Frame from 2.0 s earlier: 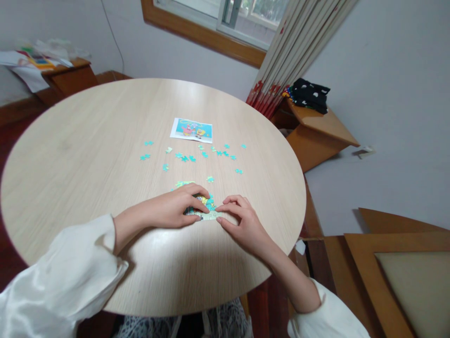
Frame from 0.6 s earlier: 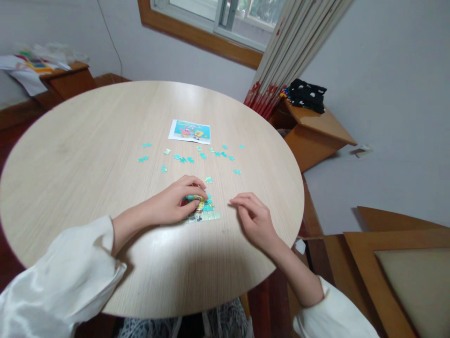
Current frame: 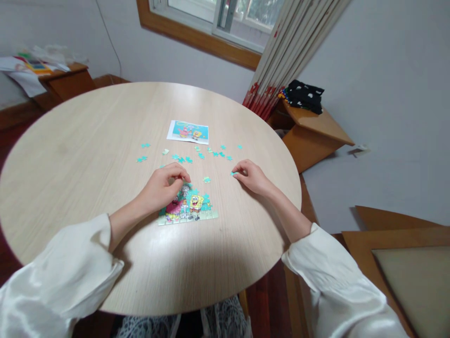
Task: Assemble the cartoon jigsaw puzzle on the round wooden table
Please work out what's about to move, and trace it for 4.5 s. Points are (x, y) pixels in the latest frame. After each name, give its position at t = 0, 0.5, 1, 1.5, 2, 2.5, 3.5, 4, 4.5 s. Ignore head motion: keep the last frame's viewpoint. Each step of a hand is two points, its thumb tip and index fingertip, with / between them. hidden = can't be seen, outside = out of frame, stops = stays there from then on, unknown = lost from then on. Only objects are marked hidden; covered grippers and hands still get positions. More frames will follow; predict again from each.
teal jigsaw piece: (233, 174) (215, 199) (214, 202) (231, 176) stops
teal jigsaw piece: (221, 155) (221, 155) (221, 155) (221, 155) (221, 155) (221, 155) (220, 157) (216, 200) (213, 203)
left hand: (182, 180)/(188, 186) (182, 180)/(188, 186) (182, 180)/(188, 186) (179, 179)/(186, 185) (174, 176)/(181, 181) (164, 169)/(171, 173) (168, 170)/(175, 174) (187, 197)/(195, 203) (187, 198)/(196, 204)
right hand: (234, 175)/(232, 174) (214, 196)/(214, 197) (212, 204)/(213, 203) (232, 174)/(227, 176) (231, 174)/(228, 174) (221, 156)/(218, 153) (222, 159)/(218, 159) (214, 206)/(212, 207) (211, 209)/(212, 205)

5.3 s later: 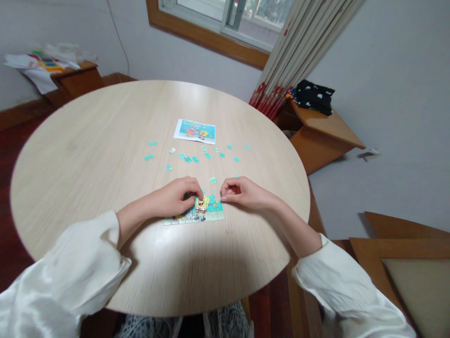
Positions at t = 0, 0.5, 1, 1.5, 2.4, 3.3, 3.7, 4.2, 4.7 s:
light green patterned jigsaw piece: (213, 179) (213, 179) (213, 179) (213, 180) (173, 177) (174, 183) stops
left hand: (192, 199)/(201, 205) (190, 194)/(198, 199) (174, 170)/(181, 175) (169, 166)/(174, 170) (170, 171)/(175, 173) (172, 180)/(173, 183) (171, 182)/(171, 185) (170, 183)/(176, 185) (169, 184)/(169, 185)
right hand: (217, 201)/(224, 199) (218, 196)/(226, 191) (223, 169)/(222, 168) (212, 183)/(214, 180) (172, 178)/(175, 179) (195, 180)/(192, 185) (196, 187)/(192, 191) stops

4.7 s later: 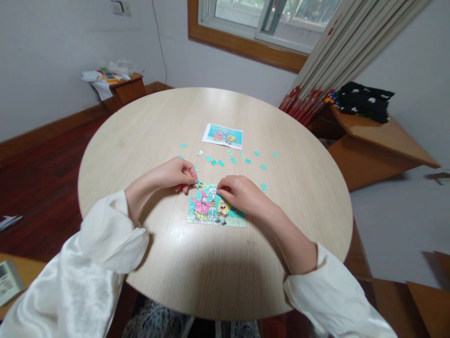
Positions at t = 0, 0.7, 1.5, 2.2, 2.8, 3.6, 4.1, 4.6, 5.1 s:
light green patterned jigsaw piece: (199, 184) (199, 184) (183, 168) hidden hidden (181, 166) stops
left hand: (195, 184)/(195, 185) (197, 184)/(194, 185) (180, 163)/(187, 166) (188, 156)/(190, 157) (210, 165)/(212, 164) (210, 167)/(211, 166) stops
right hand: (219, 191)/(217, 195) (219, 191)/(217, 195) (237, 172)/(233, 176) (256, 161)/(250, 160) (265, 158)/(257, 156) (252, 162)/(245, 161) (249, 164)/(241, 163) (248, 164)/(240, 163) (270, 157)/(261, 156)

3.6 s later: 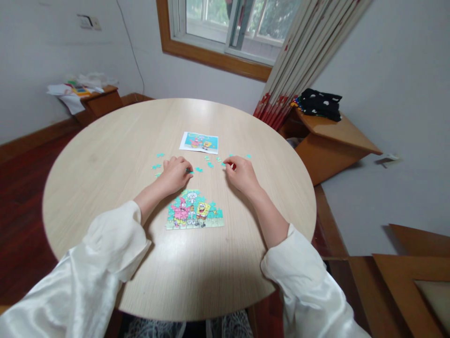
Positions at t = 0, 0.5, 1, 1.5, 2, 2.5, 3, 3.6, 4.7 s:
teal jigsaw piece: (239, 187) (239, 187) (239, 187) (239, 187) (239, 187) (239, 184) (238, 180) (236, 178) (236, 177)
teal jigsaw piece: (191, 173) (191, 172) (191, 173) (191, 172) (163, 148) (151, 144) (159, 148) (150, 146) (160, 151)
left hand: (189, 174)/(191, 173) (190, 173)/(192, 173) (189, 173)/(192, 172) (190, 173)/(192, 174) (163, 147)/(161, 147) (149, 143)/(147, 142) (157, 148)/(155, 147) (149, 148)/(146, 148) (158, 154)/(155, 153)
right hand: (228, 165)/(221, 165) (225, 167)/(218, 167) (224, 167)/(218, 167) (243, 159)/(236, 158) (257, 161)/(251, 161) (239, 189)/(238, 184) (236, 185)/(237, 180) (234, 181)/(235, 178) (233, 178)/(235, 178)

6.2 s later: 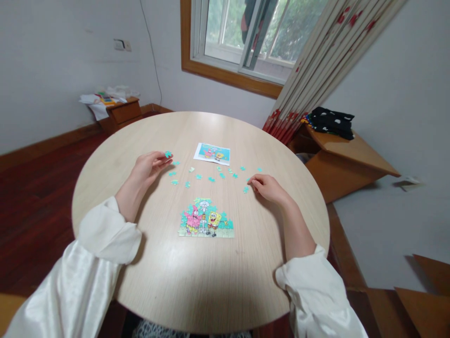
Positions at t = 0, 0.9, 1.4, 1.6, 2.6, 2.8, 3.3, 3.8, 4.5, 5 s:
teal jigsaw piece: (169, 154) hidden hidden hidden (199, 180) (204, 188) (205, 194) (205, 194) (188, 168) (191, 169)
teal jigsaw piece: (172, 174) (172, 174) (174, 175) (177, 172) (221, 204) (219, 207) stops
left hand: (165, 156)/(163, 154) (164, 162)/(166, 163) (175, 177)/(172, 174) (177, 170)/(176, 173) (210, 183)/(206, 187) (215, 197)/(209, 198) (212, 205)/(210, 204) (211, 204)/(210, 204) (194, 169)/(194, 165) (192, 169)/(193, 167)
right hand: (253, 181)/(247, 186) (271, 169)/(264, 166) (267, 169)/(260, 166) (254, 169)/(247, 167) (222, 201)/(218, 205) (220, 205)/(215, 209) (221, 208)/(214, 210) (221, 210)/(215, 201) (240, 176)/(241, 178) (239, 177)/(240, 179)

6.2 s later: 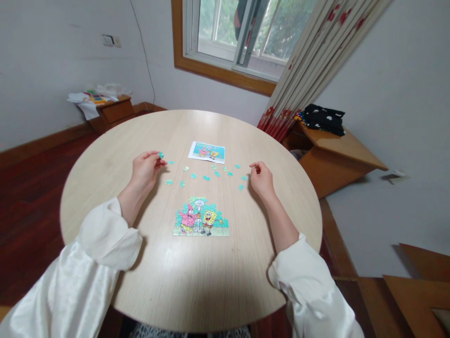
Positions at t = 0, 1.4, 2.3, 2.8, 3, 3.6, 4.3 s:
teal jigsaw piece: (161, 155) (152, 155) (159, 156) hidden hidden hidden hidden
pale yellow-green jigsaw piece: (186, 168) (186, 168) (186, 168) (186, 168) (186, 168) (187, 172) (196, 175)
left hand: (161, 156)/(160, 154) (151, 156)/(148, 152) (157, 156)/(156, 153) (163, 158)/(158, 160) (183, 168)/(180, 165) (187, 173)/(187, 173) (191, 177)/(194, 175)
right hand: (253, 169)/(249, 168) (264, 165)/(260, 167) (261, 168)/(258, 168) (260, 167)/(257, 168) (257, 167)/(254, 168) (251, 166)/(248, 167) (212, 176)/(208, 173)

